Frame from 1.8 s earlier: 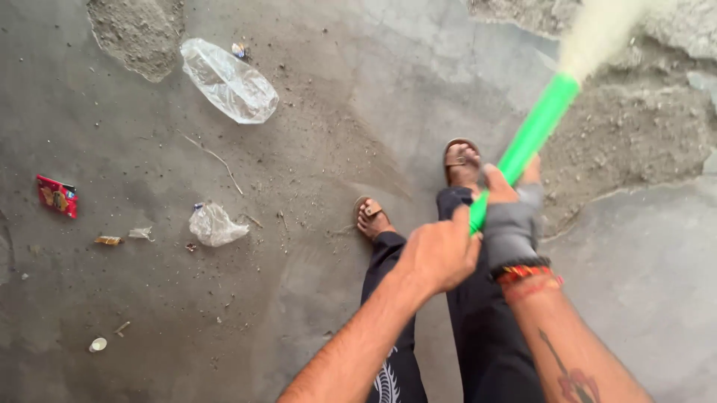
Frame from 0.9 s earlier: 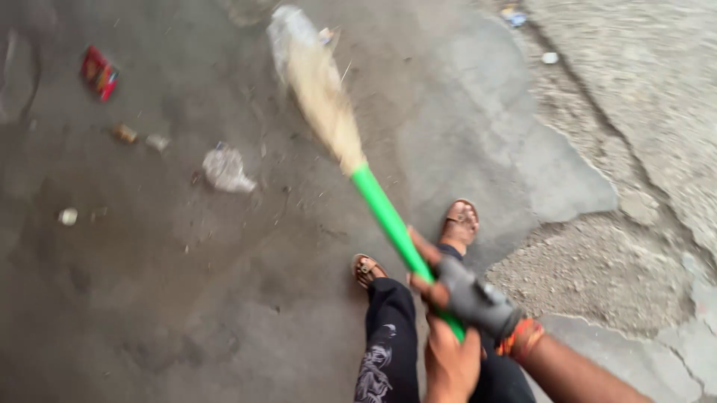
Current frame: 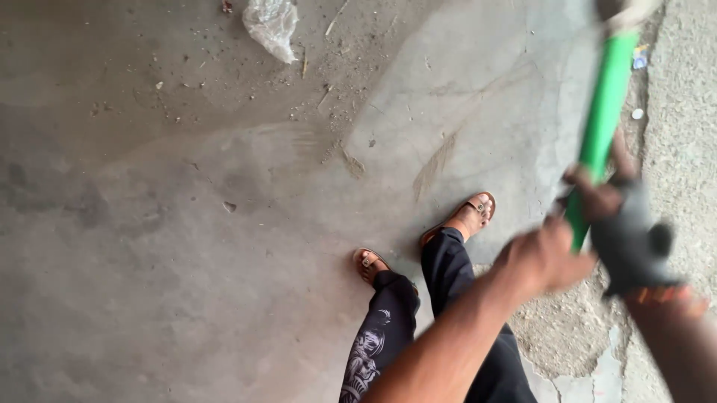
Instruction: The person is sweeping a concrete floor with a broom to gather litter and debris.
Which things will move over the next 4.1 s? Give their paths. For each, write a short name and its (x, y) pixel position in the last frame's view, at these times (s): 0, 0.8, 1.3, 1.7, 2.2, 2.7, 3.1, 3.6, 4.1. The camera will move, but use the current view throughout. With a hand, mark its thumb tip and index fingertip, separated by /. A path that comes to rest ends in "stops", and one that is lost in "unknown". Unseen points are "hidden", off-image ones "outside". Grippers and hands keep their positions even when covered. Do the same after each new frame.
grass broom with green handle: (617, 56) (624, 117) (490, 202) (476, 140) (413, 71) (269, 181) (450, 45) (229, 146) (220, 4)
left hand: (592, 258)/(560, 209) (666, 229)/(659, 239) (602, 384)/(581, 347) (556, 260)/(553, 255) (437, 246)/(435, 239) (357, 252)/(355, 257) (415, 146)/(417, 148) (314, 278)/(290, 252) (305, 98)/(308, 117)
right hand: (572, 172)/(596, 134) (627, 174)/(631, 152) (530, 312)/(538, 257) (513, 222)/(510, 190) (405, 195)/(433, 152) (318, 216)/(318, 182) (433, 98)/(456, 75) (272, 240)/(267, 198) (256, 65)/(256, 39)

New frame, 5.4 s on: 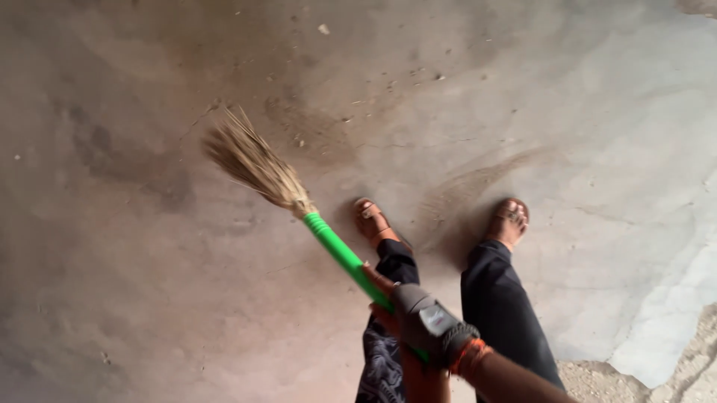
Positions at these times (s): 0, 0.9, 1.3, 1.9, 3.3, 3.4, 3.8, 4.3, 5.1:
grass broom with green handle: (316, 224) (461, 167) (466, 262) (616, 247) (367, 205) (314, 238) (440, 177) (452, 151) (417, 62)
left hand: (471, 357)/(449, 319) (419, 389)/(430, 333) outside/(508, 386) outside/(544, 378) outside/(405, 365) unknown
right hand: (375, 296)/(367, 252) (427, 275)/(445, 258) (474, 354)/(482, 334) (547, 344)/(577, 316) (393, 327)/(409, 283) (364, 329)/(368, 281) (440, 260)/(448, 243) (403, 233)/(423, 217) (392, 164)/(413, 136)

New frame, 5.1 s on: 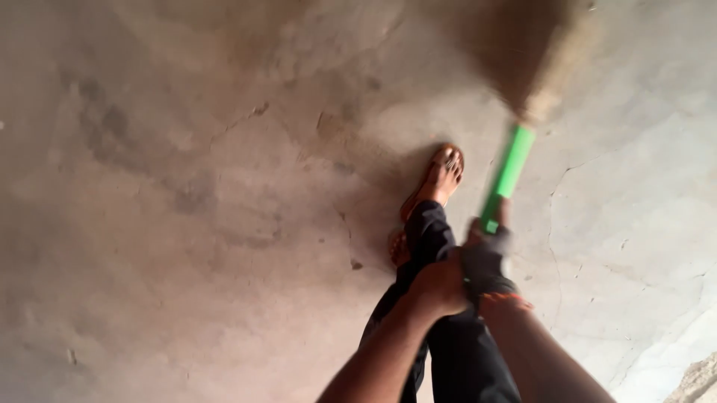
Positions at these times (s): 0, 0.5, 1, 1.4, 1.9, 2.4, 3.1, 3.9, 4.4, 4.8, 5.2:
grass broom with green handle: (521, 137) (621, 133) (203, 180) (430, 166) (125, 90) (239, 44) (171, 35) (362, 62) outside outside outside
left hand: (475, 294)/(456, 254) (485, 288)/(476, 254) unknown
right hand: (474, 228)/(497, 204) (520, 214)/(566, 204) (285, 245)/(265, 199) (363, 234)/(387, 225) (136, 209)/(153, 164) (246, 140)/(266, 112) (171, 180)/(184, 163) (324, 104)/(363, 103) outside (96, 92)/(122, 77) (145, 46)/(180, 36)

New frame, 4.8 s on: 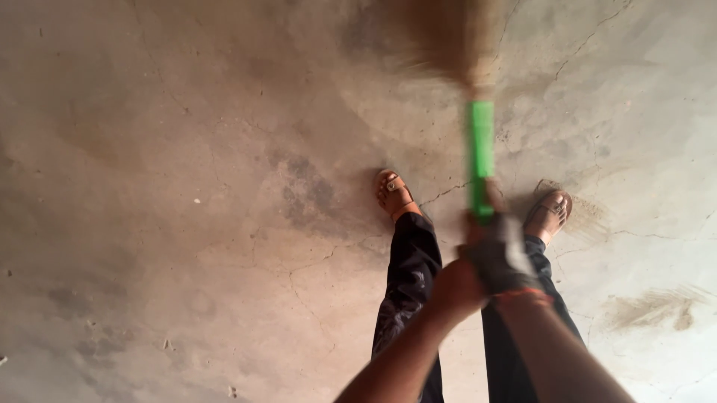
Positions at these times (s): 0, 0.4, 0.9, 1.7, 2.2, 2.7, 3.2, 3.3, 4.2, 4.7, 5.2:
grass broom with green handle: (481, 112) (652, 122) (290, 180) outside (324, 159) outside outside outside outside outside outside
left hand: (493, 281)/(470, 251) (545, 245)/(542, 210) (440, 287)/(417, 269) (599, 194)/(583, 177) (476, 231)/(450, 226) (598, 93)/(567, 74) (621, 150)/(603, 134) (559, 147)/(549, 142) outside outside outside
right hand: (475, 223)/(480, 200) (560, 190)/(588, 174) (400, 220)/(400, 201) (634, 139)/(688, 133) (409, 193)/(400, 177) (600, 37)/(606, 40) (606, 89)/(616, 90) (543, 71)/(549, 57) outside outside outside

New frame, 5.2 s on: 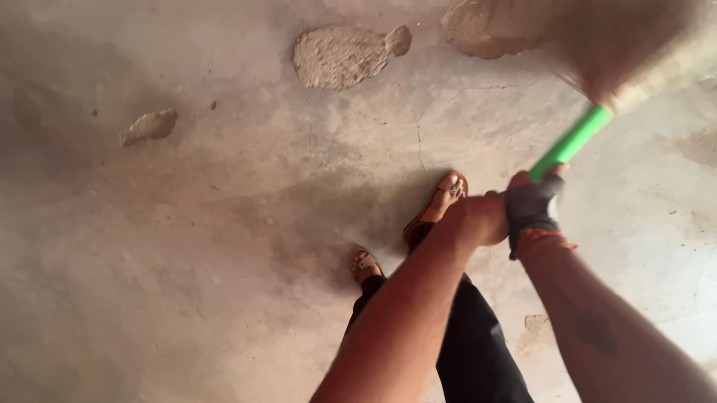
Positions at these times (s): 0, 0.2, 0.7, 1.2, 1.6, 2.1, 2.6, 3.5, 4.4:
grass broom with green handle: (595, 119) (641, 142) (301, 54) outside outside outside outside outside outside
left hand: (500, 221)/(493, 213) (518, 235)/(503, 217) (441, 216)/(409, 185) (533, 83)/(524, 86) (391, 95)/(386, 70) outside outside outside outside
right hand: (533, 168)/(536, 163) (571, 183)/(550, 188) (377, 158)/(375, 100) (559, 53)/(574, 55) (394, 36)/(437, 11) outside outside outside outside

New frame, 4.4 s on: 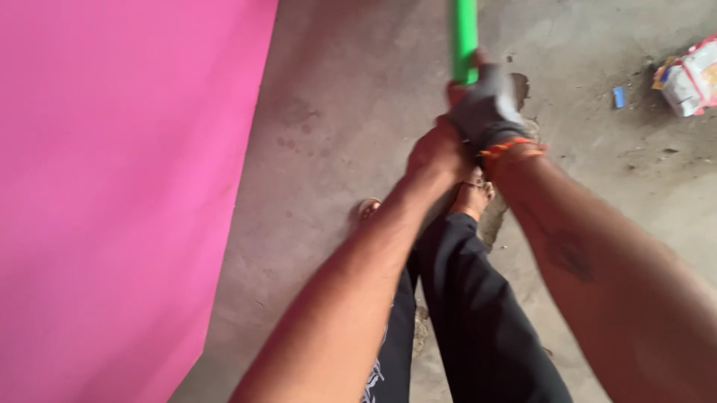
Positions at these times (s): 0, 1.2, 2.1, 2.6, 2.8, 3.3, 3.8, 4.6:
grass broom with green handle: (465, 28) outside outside outside outside outside outside outside
red and white snack packet: (690, 78) (690, 78) (690, 78) (690, 78) (690, 78) (675, 71) outside outside
left hand: (472, 143)/(452, 134) (593, 66)/(584, 36) outside (576, 77)/(586, 26) (553, 143)/(557, 118) outside outside outside
right hand: (464, 76)/(463, 67) outside outside outside (589, 128)/(609, 136) outside/(699, 69) outside outside

